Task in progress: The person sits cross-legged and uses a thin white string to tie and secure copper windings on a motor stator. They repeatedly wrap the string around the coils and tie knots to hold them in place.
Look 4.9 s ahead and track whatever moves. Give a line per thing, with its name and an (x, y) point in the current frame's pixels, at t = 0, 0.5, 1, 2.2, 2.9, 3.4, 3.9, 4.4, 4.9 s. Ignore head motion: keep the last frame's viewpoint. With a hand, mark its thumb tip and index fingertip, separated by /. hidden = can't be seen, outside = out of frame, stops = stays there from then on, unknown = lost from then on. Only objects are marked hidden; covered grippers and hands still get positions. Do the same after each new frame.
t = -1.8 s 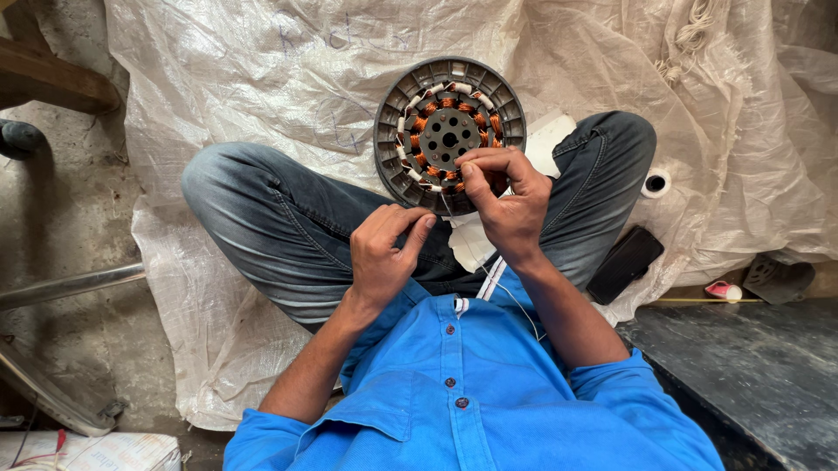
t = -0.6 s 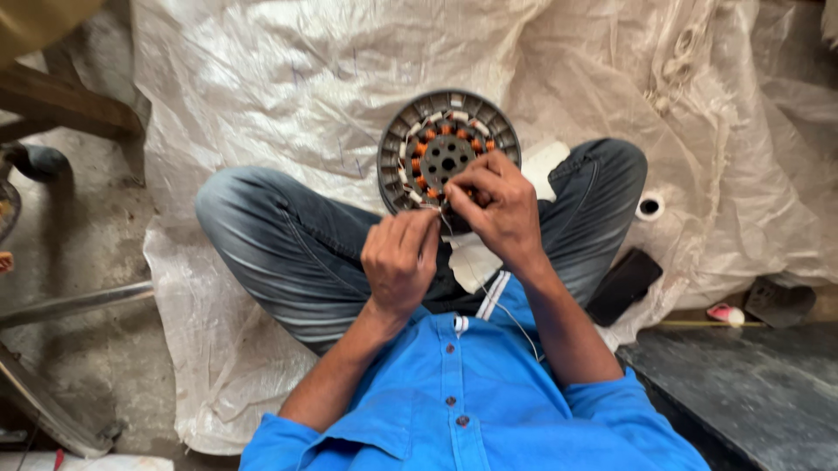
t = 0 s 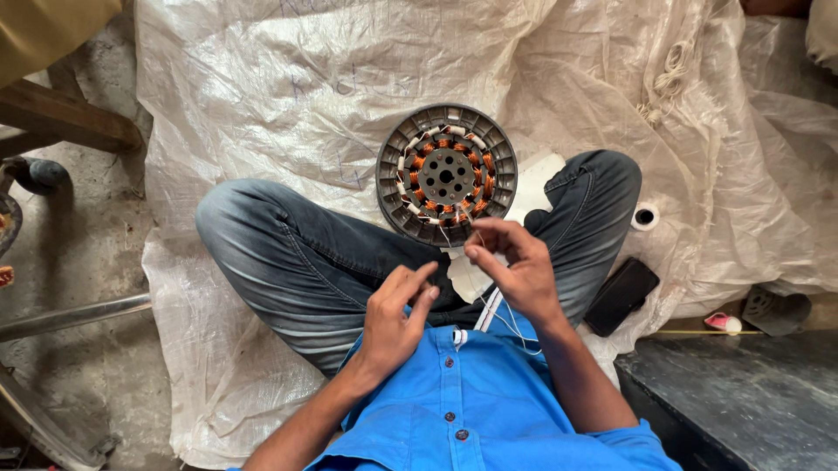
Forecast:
thin white string: (477, 264) (461, 244) (437, 222) (431, 290) (430, 289) (449, 267) (582, 260) (486, 240) (454, 267)
left hand: (433, 290)/(436, 266) (433, 322)/(444, 313) (409, 306)/(415, 305) (413, 301)/(408, 298) (447, 315)/(464, 299) (449, 321)/(466, 305) (428, 298)/(431, 271) (408, 244)/(370, 210) (402, 264)/(401, 251)
right hand: (471, 253)/(473, 222) (465, 277)/(465, 262) (437, 193)/(422, 171) (436, 272)/(446, 257) (479, 258)/(489, 252) (512, 309)/(501, 296) (790, 306)/(826, 306) (473, 260)/(486, 235) (460, 294)/(467, 284)

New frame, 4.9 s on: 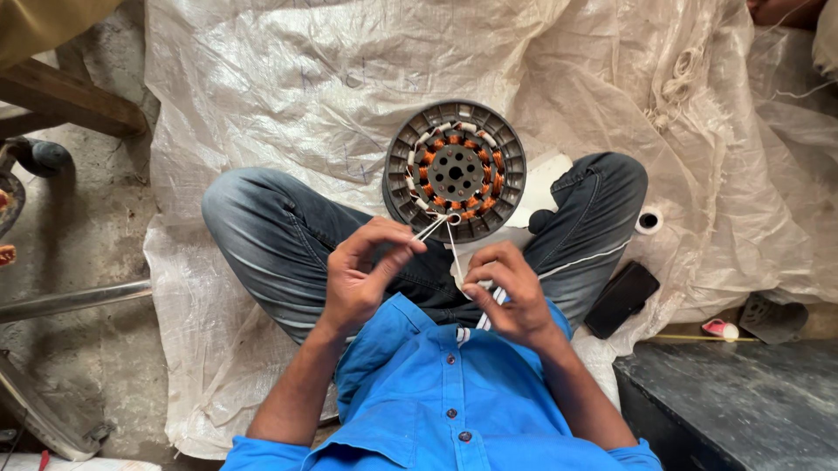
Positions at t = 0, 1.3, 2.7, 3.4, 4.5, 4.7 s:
thin white string: (458, 262) (458, 299) (447, 282) (457, 277) (478, 290) (493, 290)
left hand: (407, 258)/(407, 244) (470, 360)/(466, 354) (438, 223)/(448, 203) (439, 220)/(441, 207) (456, 261)/(462, 252) (465, 293)/(475, 282)
right hand: (463, 289)/(470, 280) (471, 260)/(467, 253) (440, 265)/(428, 260) (463, 293)/(456, 290) (484, 304)/(484, 306) (629, 245)/(621, 250)

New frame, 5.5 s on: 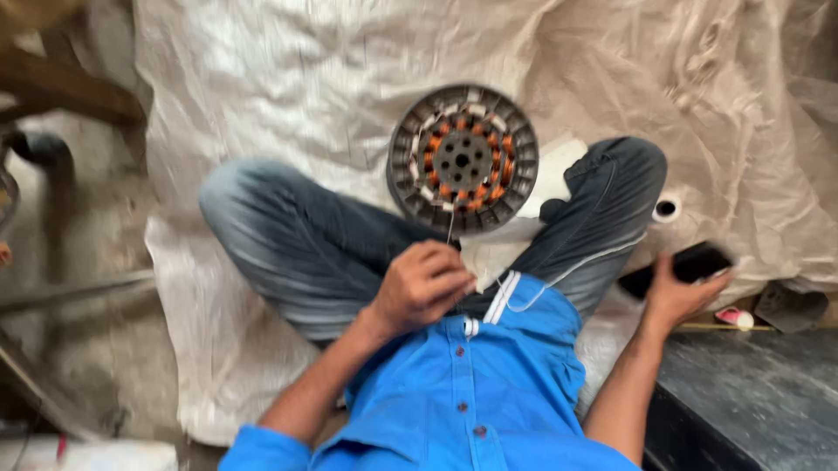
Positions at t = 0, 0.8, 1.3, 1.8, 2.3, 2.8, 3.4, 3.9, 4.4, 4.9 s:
thin white string: (492, 288) (489, 267) (484, 246) (491, 266) (477, 273) (495, 279) (531, 277) (524, 257) (529, 262) (476, 284)
black smartphone: (676, 270) outside hidden hidden hidden hidden hidden hidden hidden hidden
left hand: (470, 281)/(468, 271) (472, 268)/(469, 258) (473, 255)/(469, 246) (472, 265)/(470, 255) (470, 288)/(469, 273) (467, 291)/(467, 280) (458, 282)/(458, 272) (459, 271)/(458, 262) (458, 282)/(457, 273) (451, 289)/(450, 279)
right hand: (660, 248)/(743, 259) outside outside outside (458, 296)/(457, 244) (521, 280)/(519, 271) (624, 119)/(617, 127) (546, 40)/(543, 50) (567, 165)/(559, 174) (488, 294)/(484, 282)

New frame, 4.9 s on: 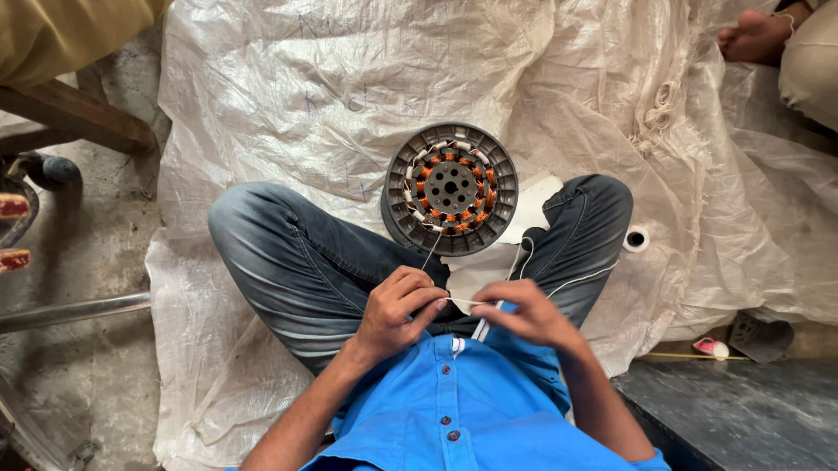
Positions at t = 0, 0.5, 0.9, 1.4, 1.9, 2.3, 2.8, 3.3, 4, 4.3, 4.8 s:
thin white string: (469, 302) (514, 285) (471, 333) (444, 263) (458, 258) (412, 265) (389, 271) (391, 269) (383, 269) (402, 267) (401, 268)
left hand: (445, 305)/(444, 295) (456, 304)/(458, 282) (449, 343)/(450, 336) (449, 318)/(446, 288) (348, 265)/(361, 268) (422, 285)/(412, 259) (450, 297)/(455, 289) (465, 299)/(471, 288) (454, 296)/(461, 285) (460, 306)/(465, 302) (464, 316)/(459, 311)
right hand: (481, 314)/(476, 304) (560, 290)/(561, 284) (529, 314)/(528, 306) (540, 288)/(536, 284) (569, 261)/(568, 249) (504, 296)/(502, 283) (507, 286)/(510, 277) (499, 278)/(488, 263) (496, 281)/(496, 264) (481, 285)/(471, 276) (488, 303)/(492, 289)

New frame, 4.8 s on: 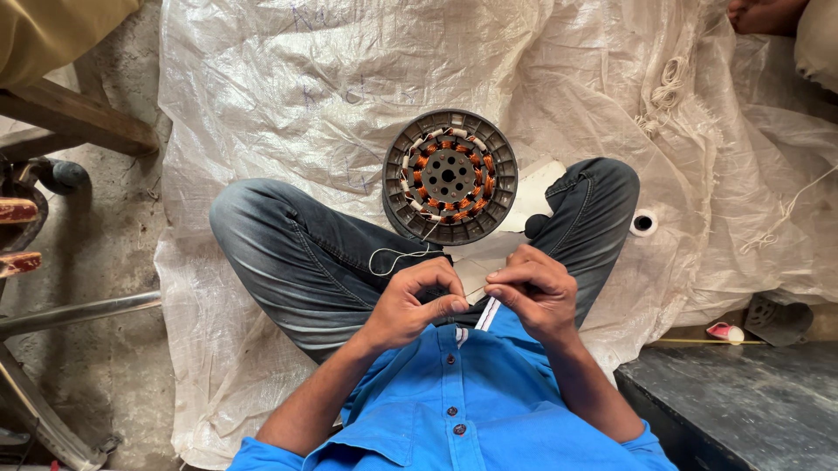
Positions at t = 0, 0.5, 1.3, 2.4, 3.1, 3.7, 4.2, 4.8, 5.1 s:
thin white string: (399, 258) (392, 250) (437, 228) (438, 221) (422, 244) (433, 270) (424, 258) (438, 240) (437, 243)
left hand: (463, 305)/(459, 301) (448, 267)/(444, 267) (437, 237)/(428, 234) (439, 232)/(437, 221) (459, 291)/(449, 284) (469, 316)/(473, 303) (447, 302)/(457, 291) (436, 294)/(452, 287) (438, 288)/(454, 283)
right hand: (488, 292)/(492, 277) (502, 274)/(506, 266) (474, 205)/(480, 199) (454, 189)/(458, 184) (464, 222)/(466, 204) (426, 360)/(416, 337) (496, 321)/(485, 305) (653, 239)/(655, 241) (462, 255)/(474, 241)

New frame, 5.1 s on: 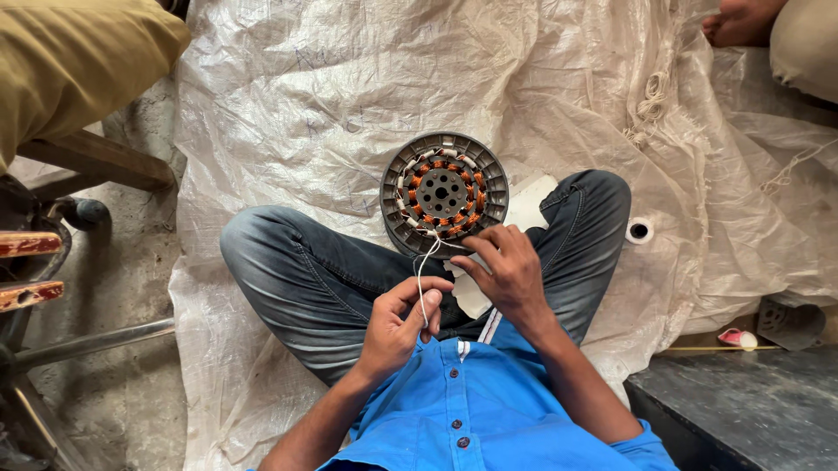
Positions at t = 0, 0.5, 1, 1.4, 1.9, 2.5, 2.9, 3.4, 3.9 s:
thin white string: (432, 251) (529, 241) (503, 243) (476, 239) (475, 235) (461, 234) (470, 241) (543, 236) (502, 247)
left hand: (434, 294)/(449, 289) (417, 293)/(436, 288) (422, 286)/(446, 281) (432, 187)/(432, 174) (405, 230)/(403, 221) (431, 246)/(436, 228) (427, 247)/(435, 228) stops
right hand: (457, 262)/(468, 248) (796, 242)/(785, 258) (446, 275)/(441, 255) (444, 259)/(445, 251) (449, 256)/(452, 252) (447, 213)/(451, 205) (471, 239)/(484, 224) (715, 247)/(696, 241) (454, 268)/(467, 254)

